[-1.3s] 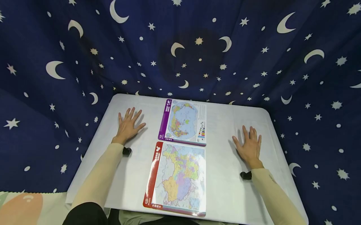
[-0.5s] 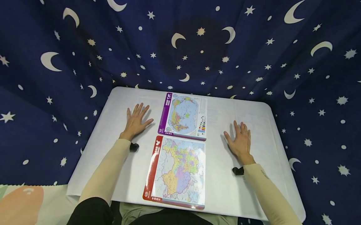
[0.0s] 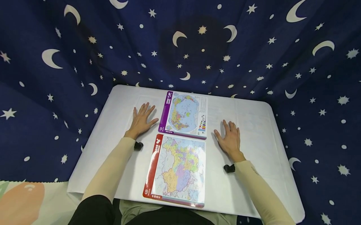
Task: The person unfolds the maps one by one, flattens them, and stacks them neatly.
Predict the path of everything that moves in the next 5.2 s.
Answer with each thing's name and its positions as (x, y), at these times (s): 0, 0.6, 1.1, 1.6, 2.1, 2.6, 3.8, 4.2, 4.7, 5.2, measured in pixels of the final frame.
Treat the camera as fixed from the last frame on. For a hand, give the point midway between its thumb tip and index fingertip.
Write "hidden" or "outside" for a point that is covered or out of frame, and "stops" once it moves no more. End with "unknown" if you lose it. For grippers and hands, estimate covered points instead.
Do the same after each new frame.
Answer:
left hand: (161, 113) (165, 113) (169, 115) stops
right hand: (226, 126) (217, 127) (214, 127) (213, 126) (212, 127) (211, 127) (211, 126) stops

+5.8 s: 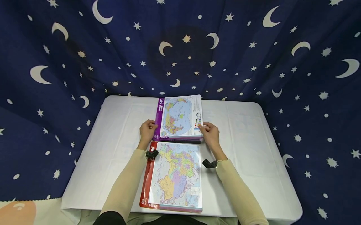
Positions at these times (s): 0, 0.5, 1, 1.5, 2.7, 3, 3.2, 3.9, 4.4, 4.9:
purple-edged folding world map: (178, 117) (179, 116) (181, 116) (182, 115) stops
right hand: (206, 125) (208, 123) (210, 121) (213, 121) (218, 122) (220, 123) stops

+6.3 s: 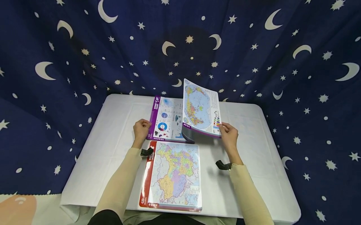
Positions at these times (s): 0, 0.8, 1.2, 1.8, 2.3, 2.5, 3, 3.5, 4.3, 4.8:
left hand: (155, 123) (153, 123) (152, 123) (150, 123) (150, 123) (149, 123) (147, 123) (146, 122) (143, 122) (142, 122)
right hand: (226, 123) (230, 125) (231, 125) (233, 126) (234, 126) (234, 126) (236, 127) (237, 127) (240, 128) (240, 129)

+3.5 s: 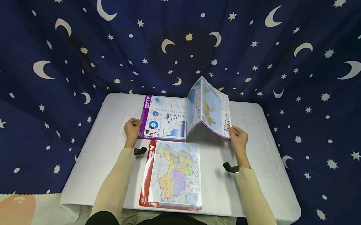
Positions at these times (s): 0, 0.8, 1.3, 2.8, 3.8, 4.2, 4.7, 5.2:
left hand: (146, 122) (142, 122) (141, 122) (138, 122) (136, 122) (134, 123) stops
right hand: (237, 126) (240, 127) (240, 128) (243, 129) (246, 130) stops

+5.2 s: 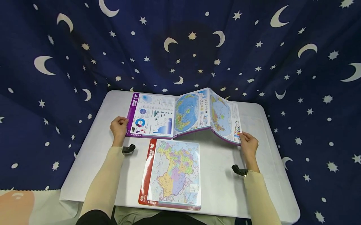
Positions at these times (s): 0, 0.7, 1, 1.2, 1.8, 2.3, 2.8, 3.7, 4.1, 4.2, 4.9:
left hand: (132, 119) (129, 119) (129, 119) (128, 119) (127, 119) (127, 119) (127, 119) (125, 119) (120, 123) (120, 123) (122, 132)
right hand: (248, 133) (249, 134) (249, 134) (249, 134) (251, 134) (253, 134) (254, 134) (254, 134) (256, 137) (255, 138) (254, 151)

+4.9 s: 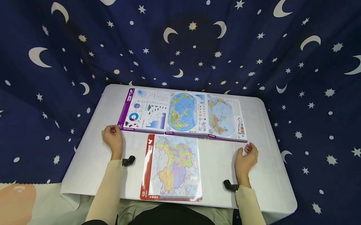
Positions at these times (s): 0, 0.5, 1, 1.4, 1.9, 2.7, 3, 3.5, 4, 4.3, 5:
left hand: (121, 126) (129, 130) (141, 135) (150, 138) (153, 140) (152, 139) (151, 141) (154, 144) (155, 153) (154, 159) (155, 157)
right hand: (253, 146) (241, 151) (221, 152) (204, 155) (203, 155) (200, 155) (198, 156) (199, 157) (199, 160) (200, 160) (202, 161)

